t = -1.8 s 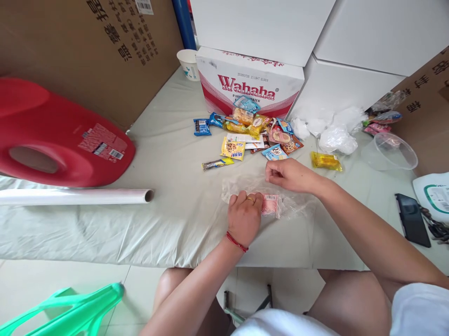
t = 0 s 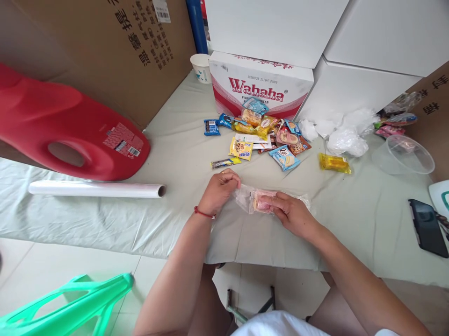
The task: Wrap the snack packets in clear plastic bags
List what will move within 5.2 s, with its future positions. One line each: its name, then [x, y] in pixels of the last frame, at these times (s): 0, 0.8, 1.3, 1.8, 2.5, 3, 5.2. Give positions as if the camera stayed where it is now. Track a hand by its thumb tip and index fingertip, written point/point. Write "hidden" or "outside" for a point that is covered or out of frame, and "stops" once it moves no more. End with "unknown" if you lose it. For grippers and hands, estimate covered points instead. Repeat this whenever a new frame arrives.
pink snack packet: [265, 202] [260, 201] [261, 197] [263, 196] [271, 198] [279, 202] hidden
clear plastic wrap: [265, 201] [259, 200] [258, 197] [264, 196] [273, 200] [284, 206] hidden
left hand: [238, 182]/[241, 190] [243, 194]/[240, 197] [243, 189]/[236, 188] [254, 191]/[255, 185] [268, 193]/[256, 179] [275, 200]/[268, 192] [274, 199]/[270, 193]
right hand: [276, 207]/[259, 198] [273, 211]/[258, 192] [272, 214]/[252, 199] [272, 212]/[255, 201] [282, 208]/[271, 200] [293, 206]/[295, 196] unknown

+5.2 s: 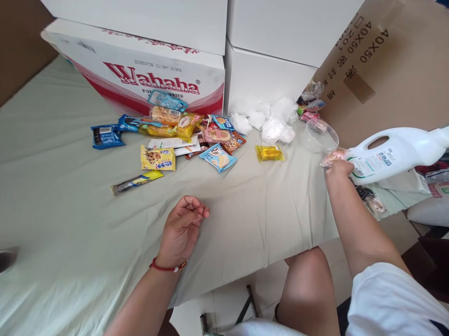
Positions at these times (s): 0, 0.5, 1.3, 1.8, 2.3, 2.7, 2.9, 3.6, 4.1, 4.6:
pink snack packet: hidden [335, 134] [327, 147] stops
clear plastic wrap: hidden [335, 134] [327, 148] stops
clear plastic wrap: hidden hidden [247, 125] [253, 123] [252, 127] [226, 192] [218, 197] [224, 190] [224, 197] [220, 197]
left hand: [203, 215]/[198, 208] [211, 213]/[206, 211] [185, 212]/[183, 214] [184, 222]/[185, 225] [185, 221]/[187, 223] [212, 210]/[210, 210] [229, 210]/[217, 202] [228, 203]/[233, 204] [208, 200]/[208, 204] [200, 189]/[199, 197]

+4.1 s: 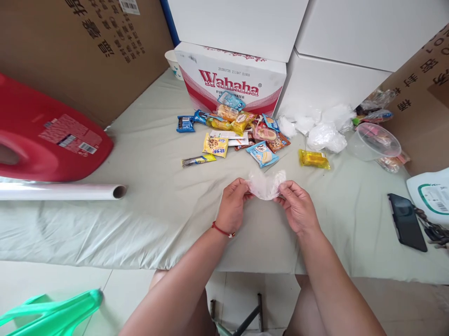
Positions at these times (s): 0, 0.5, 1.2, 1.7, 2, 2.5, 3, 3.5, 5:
clear plastic wrap: [265, 188] [261, 186] [263, 207] [263, 207] [267, 180] [261, 186] [263, 189] [263, 188] [270, 196]
left hand: [251, 187]/[249, 191] [246, 175]/[243, 182] [257, 182]/[258, 182] [253, 181]/[240, 161] [273, 196]/[267, 200] [245, 180]/[245, 190] unknown
right hand: [280, 185]/[279, 189] [273, 194]/[270, 194] [275, 194]/[270, 204] [269, 199]/[273, 206] [271, 190]/[269, 196] [278, 187]/[280, 195] [283, 192]/[284, 190] [252, 201]/[251, 206] [281, 182]/[282, 185]

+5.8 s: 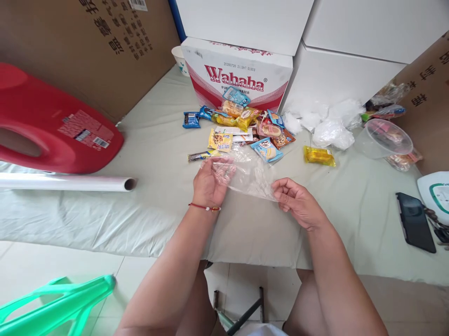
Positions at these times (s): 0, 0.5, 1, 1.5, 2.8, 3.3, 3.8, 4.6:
clear plastic wrap: [246, 175] [262, 187] [252, 184] [256, 218] [264, 195] [268, 208] [267, 205] [259, 180]
left hand: [214, 155]/[216, 160] [227, 156]/[230, 159] [206, 157]/[206, 160] [235, 156]/[233, 167] [246, 183]/[240, 176] [267, 190]/[270, 188] [272, 185]/[267, 185] [231, 161]/[223, 166]
right hand: [276, 190]/[274, 188] [287, 177]/[287, 174] [285, 208]/[291, 209] [295, 189]/[279, 193] [286, 178]/[290, 184] [286, 181]/[287, 183] [276, 186]/[275, 187] [299, 177]/[301, 179]

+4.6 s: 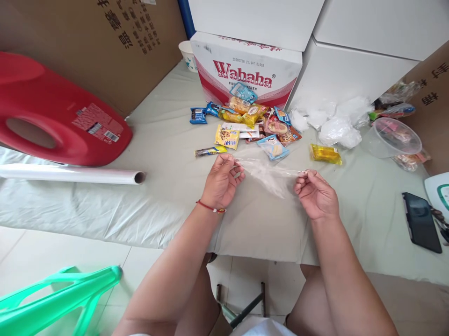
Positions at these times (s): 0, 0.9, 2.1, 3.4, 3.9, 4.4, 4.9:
clear plastic wrap: [267, 175] [271, 179] [268, 184] [269, 212] [262, 210] [251, 212] [261, 207]
left hand: [239, 156]/[231, 161] [247, 179]/[257, 166] [236, 184]/[243, 189] [241, 209]/[248, 180] [243, 194]/[240, 175] [237, 199]/[239, 186] [234, 188]/[228, 187]
right hand: [307, 173]/[309, 175] [302, 178]/[303, 180] [322, 170]/[316, 168] [331, 250]/[325, 250] [304, 217]/[304, 199] [271, 200]/[272, 184] [288, 176]/[286, 171]

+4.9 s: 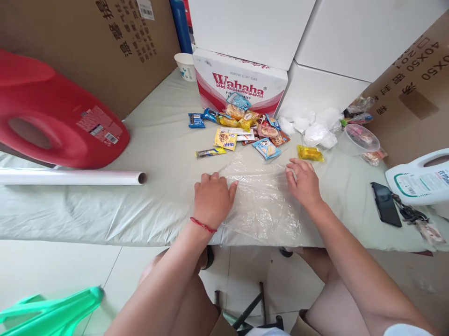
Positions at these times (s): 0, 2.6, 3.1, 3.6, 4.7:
left hand: [237, 182]/[229, 184] [241, 175]/[243, 165] [240, 176]/[241, 167] [241, 173]/[241, 167] [241, 172]/[242, 167]

